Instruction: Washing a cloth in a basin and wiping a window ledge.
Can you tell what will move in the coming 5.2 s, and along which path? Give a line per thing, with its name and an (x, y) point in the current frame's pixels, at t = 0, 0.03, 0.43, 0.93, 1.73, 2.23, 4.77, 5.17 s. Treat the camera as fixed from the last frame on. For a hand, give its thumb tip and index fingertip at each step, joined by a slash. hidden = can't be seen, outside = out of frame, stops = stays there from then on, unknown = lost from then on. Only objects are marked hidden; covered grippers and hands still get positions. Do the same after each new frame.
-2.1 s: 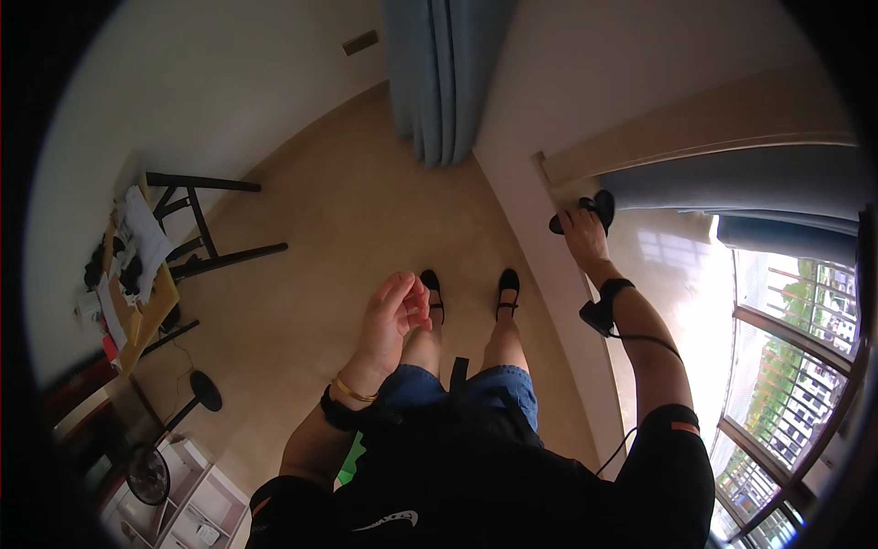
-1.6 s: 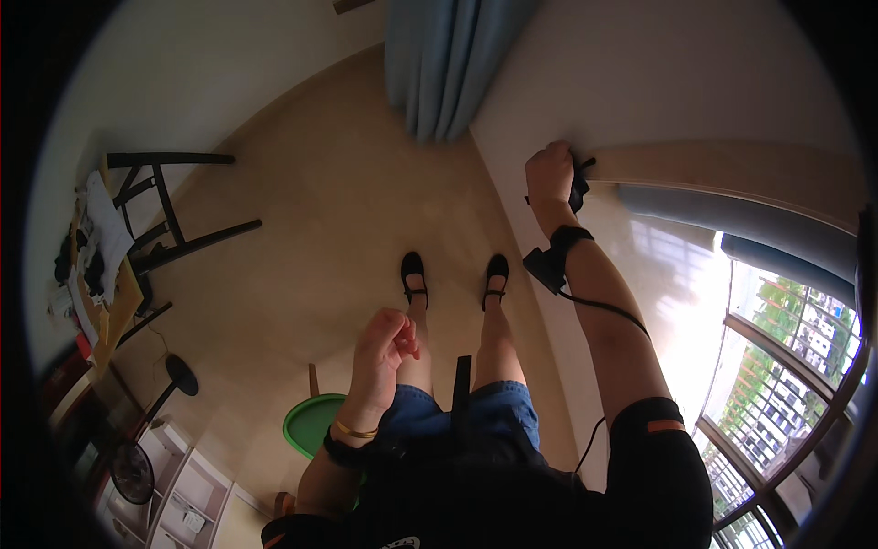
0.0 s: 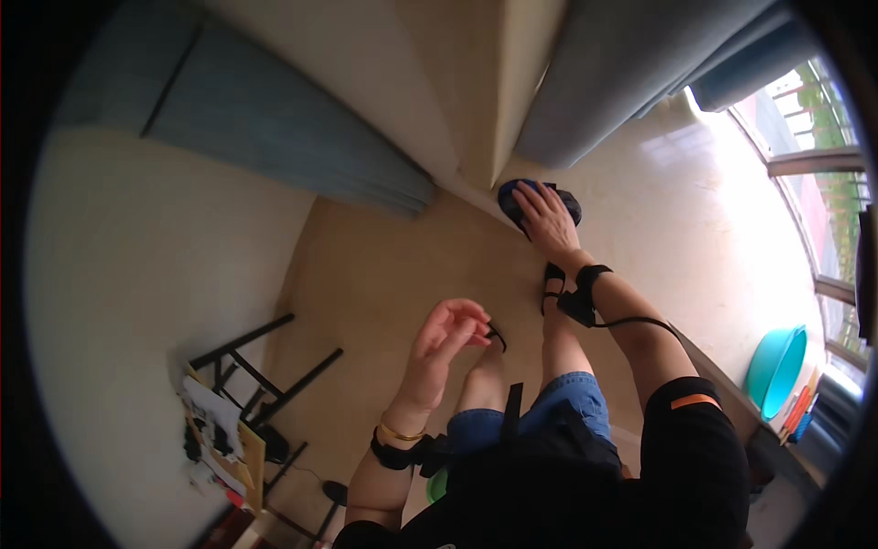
blue and gray cloth: (538, 203) (536, 205) (593, 151) (589, 136) (582, 112) (586, 148) (587, 213) (660, 345)
blue curtain with pale lining: (631, 69) (631, 69) outside (652, 16) (712, 58) (710, 73) (648, 200) (654, 123)
left hand: (464, 326)/(473, 313) (489, 315)/(495, 292) (656, 107)/(618, 54) (657, 41)/(664, 48) outside outside (709, 113)/(667, 64) (668, 92)/(634, 73)
right hand: (525, 220)/(516, 189) (522, 222)/(511, 192) (588, 124)/(588, 117) (560, 140)/(550, 134) (559, 135)/(549, 118) (574, 168)/(568, 151) (562, 215)/(569, 193) (651, 346)/(662, 330)

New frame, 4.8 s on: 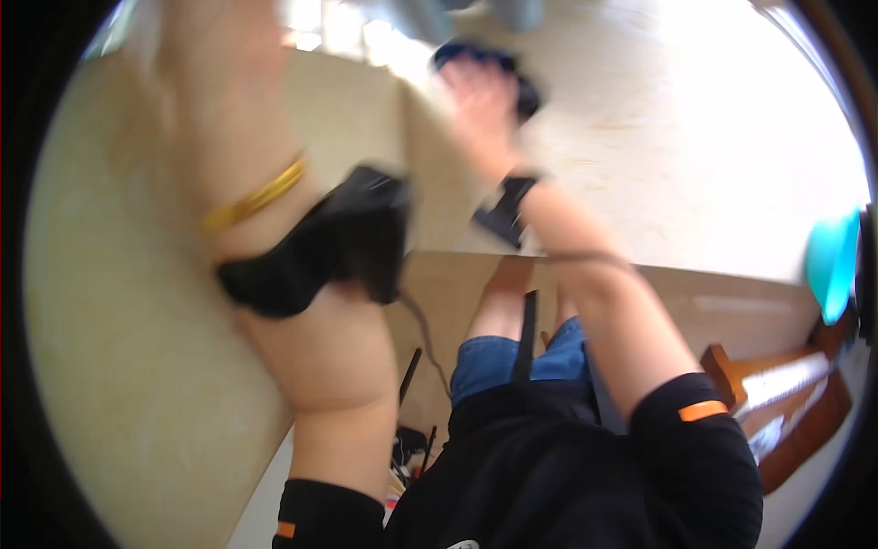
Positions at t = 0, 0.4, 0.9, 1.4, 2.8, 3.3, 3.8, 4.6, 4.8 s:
blue and gray cloth: (491, 75) (710, 186) (487, 177) (692, 44) (499, 58) (371, 38) outside (729, 12) outside
blue curtain with pale lining: (439, 16) outside (172, 27) hidden (100, 175) (142, 239) (165, 214) (201, 119) (200, 84)
right hand: (462, 102)/(448, 72) (699, 192)/(703, 164) (499, 216)/(471, 214) (676, 47)/(674, 18) (514, 95)/(478, 90) (371, 57)/(348, 57) outside (734, 6)/outside outside

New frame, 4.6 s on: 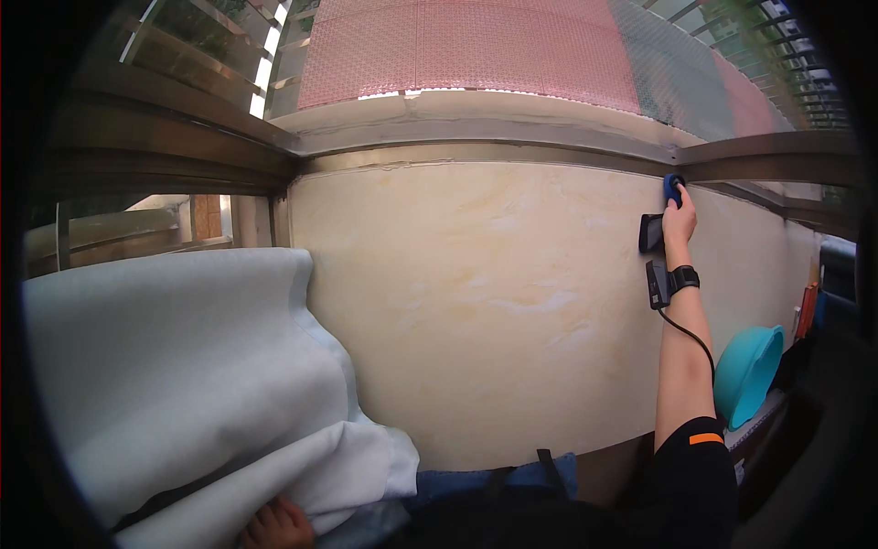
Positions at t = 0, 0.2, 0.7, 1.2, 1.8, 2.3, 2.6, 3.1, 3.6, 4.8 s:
blue and gray cloth: (664, 206) (615, 190) (588, 170) (671, 217) hidden (693, 179) (848, 184) hidden hidden hidden
blue curtain with pale lining: (206, 391) (204, 382) (209, 353) (206, 357) (204, 309) (204, 319) (193, 296) (121, 265) (78, 255) (44, 311)
left hand: (276, 500)/(273, 510) (275, 497)/(275, 515) (266, 486)/(265, 500) (282, 454)/(275, 471) (273, 404)/(264, 407) (255, 416)/(243, 417) (255, 405)/(246, 412) (281, 406)/(268, 406) (281, 425)/(268, 421) (290, 444)/(279, 447)
right hand: (671, 198)/(678, 181) (641, 184)/(652, 166) (592, 190)/(600, 170) (672, 220)/(682, 202) unknown

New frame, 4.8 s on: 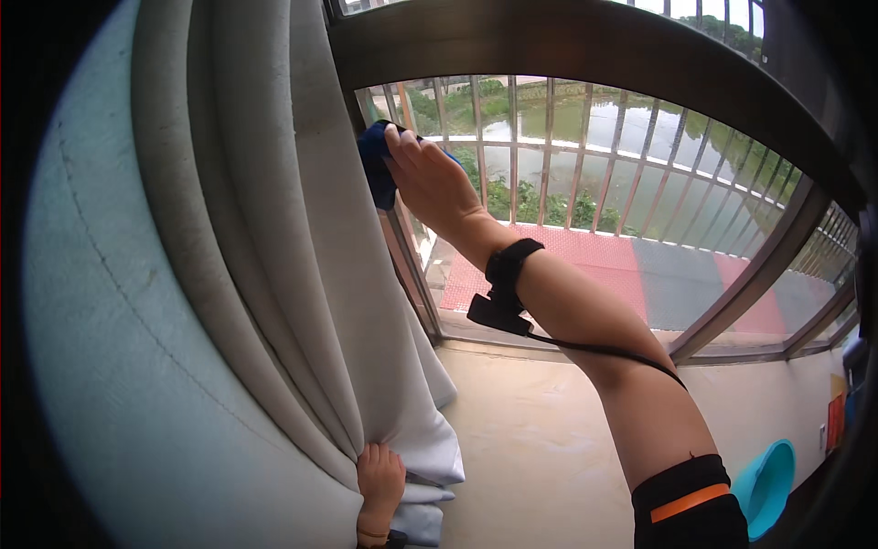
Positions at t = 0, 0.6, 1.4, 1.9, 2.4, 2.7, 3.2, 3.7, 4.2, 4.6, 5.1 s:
blue and gray cloth: (384, 159) (651, 150) (651, 198) (644, 361) (785, 289) (666, 414) (725, 414) (767, 412) (648, 516) (702, 521) (589, 543)
blue curtain with pale lining: (254, 288) (271, 364) (312, 380) (372, 370) (506, 443) stops
left hand: (401, 460)/(391, 460) (399, 458)/(389, 457) (389, 464)/(380, 464) (464, 450)/(454, 444) (536, 471)/(528, 429) (568, 484)/(525, 447) (555, 483)/(515, 430) (530, 486)/(496, 436) (536, 475)/(501, 423) (545, 470)/(502, 420) (533, 489)/(505, 463)
right hand: (415, 176)/(405, 156) (620, 141)/(649, 107) (660, 186)/(638, 173) (629, 369)/(624, 365) (794, 298)/(790, 281) (663, 418)/(663, 406) (723, 409)/(729, 393) (762, 404)/(773, 398) (633, 520)/(635, 502) (697, 528)/(706, 507) outside/(571, 541)

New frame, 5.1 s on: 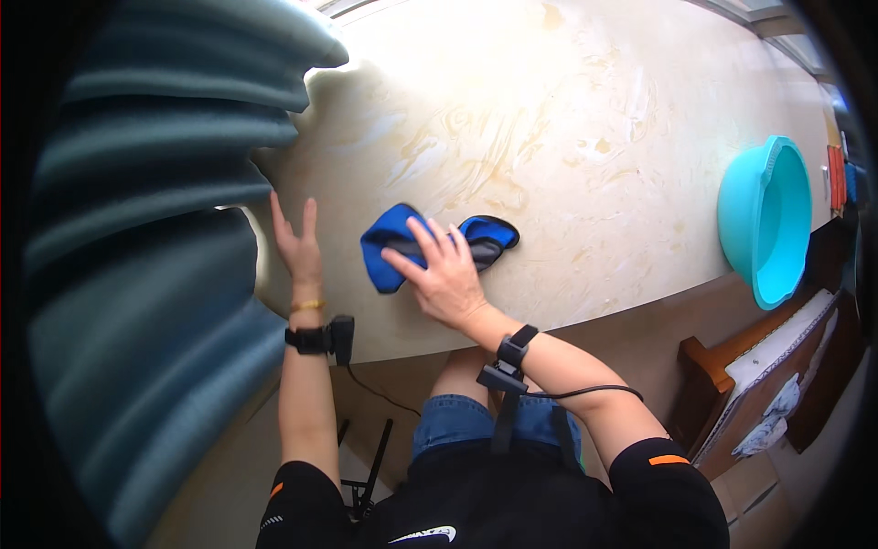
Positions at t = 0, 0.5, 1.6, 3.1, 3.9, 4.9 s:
blue and gray cloth: (428, 246) (647, 125) (656, 263) (755, 238) (750, 146) (741, 41)
turquoise plastic basin: (766, 221) (766, 221) (759, 213) (678, 188) (689, 183) (689, 183)
left hand: (310, 203)/(278, 190) (354, 371)/(333, 343) (726, 263)/(696, 237) (625, 326)/(600, 304) (734, 200)/(729, 178) (706, 164)/(691, 143)
right hand: (415, 273)/(392, 250) (623, 121)/(631, 94) (665, 282)/(660, 258) (750, 258)/(747, 242) (745, 159)/(744, 137) (739, 49)/(735, 41)

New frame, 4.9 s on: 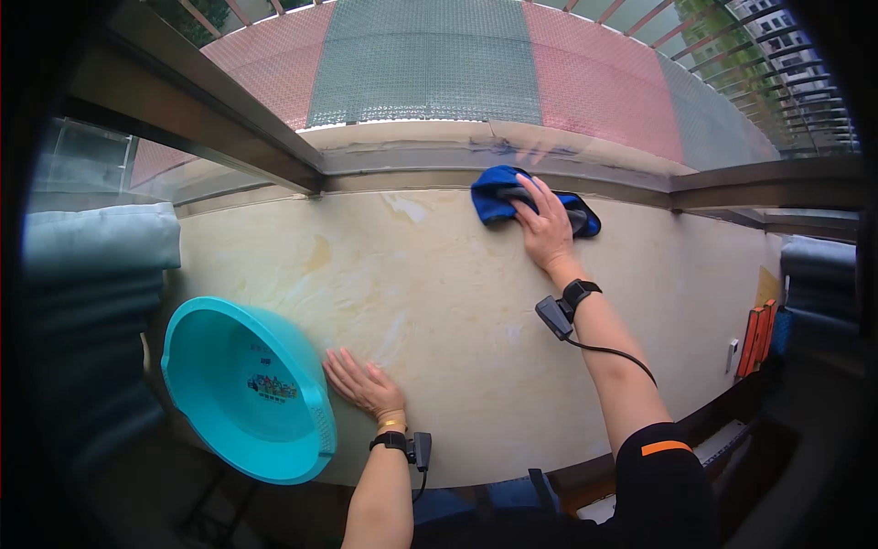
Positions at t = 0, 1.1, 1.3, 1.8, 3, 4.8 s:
blue and gray cloth: (527, 202) (682, 272) (622, 274) (635, 271) (589, 417) (679, 321)
left hand: (369, 365)/(341, 348) (365, 363)/(343, 346) (362, 362)/(341, 345) (358, 362)/(338, 344) (350, 359)/(327, 341) (480, 430)/(455, 441)
right hand: (518, 215)/(514, 203) (673, 273)/(687, 261) (606, 295)/(616, 271) (623, 280)/(639, 260) (584, 427)/(586, 417) (686, 327)/(694, 309)

